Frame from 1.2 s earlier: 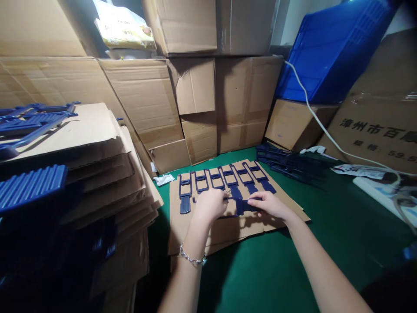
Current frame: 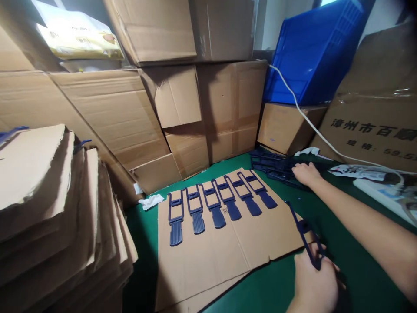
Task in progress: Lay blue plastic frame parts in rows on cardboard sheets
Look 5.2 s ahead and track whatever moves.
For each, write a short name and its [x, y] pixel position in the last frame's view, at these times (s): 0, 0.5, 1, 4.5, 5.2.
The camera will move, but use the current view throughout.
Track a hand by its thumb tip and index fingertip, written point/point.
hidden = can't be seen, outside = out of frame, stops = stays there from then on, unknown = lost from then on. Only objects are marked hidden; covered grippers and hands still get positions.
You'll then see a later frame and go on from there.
blue plastic frame part: [309, 242] [287, 241] [295, 242] [184, 295] outside
blue plastic frame part: hidden hidden hidden [267, 233] [277, 281]
blue plastic frame part: hidden hidden hidden [261, 213] [274, 225]
blue plastic frame part: hidden hidden hidden [277, 217] [296, 227]
left hand: [328, 260]/[324, 248] [301, 237]/[301, 234] [314, 252]/[310, 244] [202, 256]/[199, 229] [223, 262]/[230, 254]
right hand: [297, 174]/[294, 175] [320, 193]/[316, 185] [297, 179]/[296, 178] [253, 232]/[243, 229] [271, 249]/[260, 254]

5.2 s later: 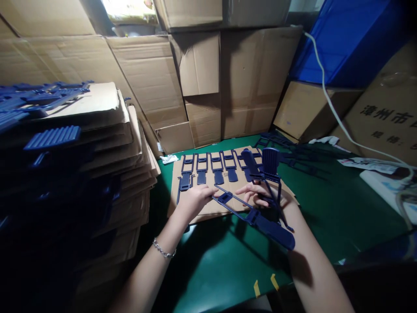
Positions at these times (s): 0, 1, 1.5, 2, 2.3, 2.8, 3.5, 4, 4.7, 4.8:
blue plastic frame part: [248, 215] [203, 193] [204, 199] [202, 196] [202, 197] stops
blue plastic frame part: [255, 177] [228, 192] [232, 191] [234, 189] [240, 187] [242, 186] [243, 185] [243, 184] [230, 178] [222, 173]
blue plastic frame part: [270, 180] [237, 186] [242, 183] [245, 181] [250, 179] stops
left hand: [211, 195]/[218, 192] [208, 213]/[209, 192] [208, 215]/[208, 195] [208, 206]/[206, 191] [203, 205]/[198, 192] [185, 210]/[191, 197] [211, 220]/[211, 204] [210, 224]/[211, 204] [223, 179]/[223, 186] [214, 173]/[217, 176]
right hand: [247, 190]/[239, 196] [216, 188]/[214, 188] [221, 185]/[220, 181] [223, 183]/[221, 179] [227, 181]/[224, 177] [230, 181]/[227, 177] [231, 181]/[227, 177] [229, 181]/[225, 178] [225, 182]/[219, 181] [229, 178]/[222, 178]

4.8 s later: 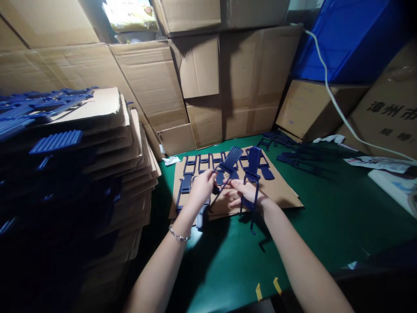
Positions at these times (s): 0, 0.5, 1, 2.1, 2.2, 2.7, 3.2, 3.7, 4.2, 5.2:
blue plastic frame part: [223, 174] [235, 189] [228, 196] [225, 199] [225, 199] [223, 192] stops
blue plastic frame part: [251, 180] [265, 174] [237, 190] [253, 177] [251, 180] [264, 255] [235, 227] [211, 205] [211, 233] [192, 212]
blue plastic frame part: hidden hidden hidden hidden hidden [299, 151] [296, 157] [309, 166] [206, 197] [173, 212]
left hand: [215, 174]/[218, 177] [221, 184]/[227, 184] [235, 224]/[235, 201] [229, 230]/[231, 208] [228, 230]/[231, 208] [233, 240]/[233, 227] unknown
right hand: [230, 179]/[224, 179] [237, 182]/[231, 180] [233, 192]/[229, 185] [250, 173]/[245, 175] [247, 175]/[241, 177] [238, 237]/[239, 242] [313, 157]/[306, 158] [324, 161]/[316, 162] [209, 210]/[211, 216] [240, 215]/[243, 191]

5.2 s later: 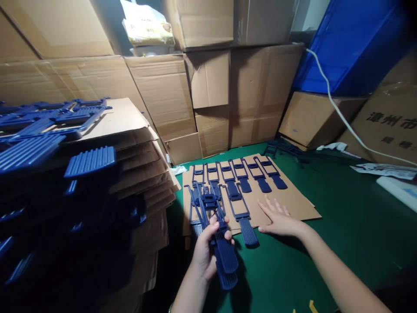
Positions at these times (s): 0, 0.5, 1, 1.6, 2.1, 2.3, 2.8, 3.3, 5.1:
blue plastic frame part: [217, 228] [219, 227] [216, 216] [205, 211] [213, 215] [214, 215] [222, 217] [225, 217] [220, 227]
blue plastic frame part: [220, 233] [222, 231] [222, 213] [265, 183] [258, 193] [258, 191] [267, 198] [263, 199] [265, 202]
blue plastic frame part: [210, 222] [210, 218] [217, 217] [197, 213] [206, 215] [207, 215] [223, 217] [226, 217] hidden
flat cardboard sheet: [246, 197] [249, 189] stops
left hand: [221, 224]/[221, 216] [217, 217]/[227, 218] [235, 228]/[226, 214] [220, 220]/[216, 216] [229, 224]/[220, 213] [232, 226]/[225, 219] [237, 231]/[229, 215] [242, 233]/[237, 222] [204, 215]/[231, 214]
right hand: [259, 227]/[258, 201] [266, 210]/[265, 191] [219, 224]/[225, 215] [266, 176]/[262, 178] [259, 185]/[256, 186] [261, 183]/[262, 182] [260, 196]/[265, 188] [256, 198]/[262, 196] unknown

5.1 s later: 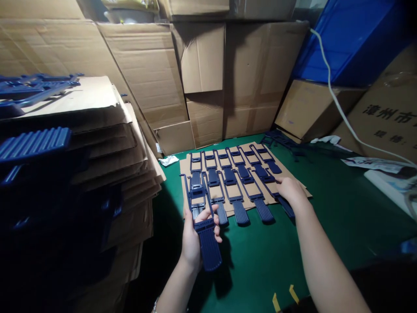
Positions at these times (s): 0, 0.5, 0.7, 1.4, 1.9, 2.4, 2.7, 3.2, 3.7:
blue plastic frame part: [203, 221] [214, 221] [216, 218] [300, 190] [288, 184] [296, 184] stops
left hand: [190, 207]/[218, 206] [202, 209]/[213, 201] [206, 209]/[206, 197] [214, 214]/[218, 210] [193, 205]/[194, 201] [187, 199]/[186, 194] [185, 192]/[186, 189] [184, 192]/[184, 190] [185, 191]/[182, 189]

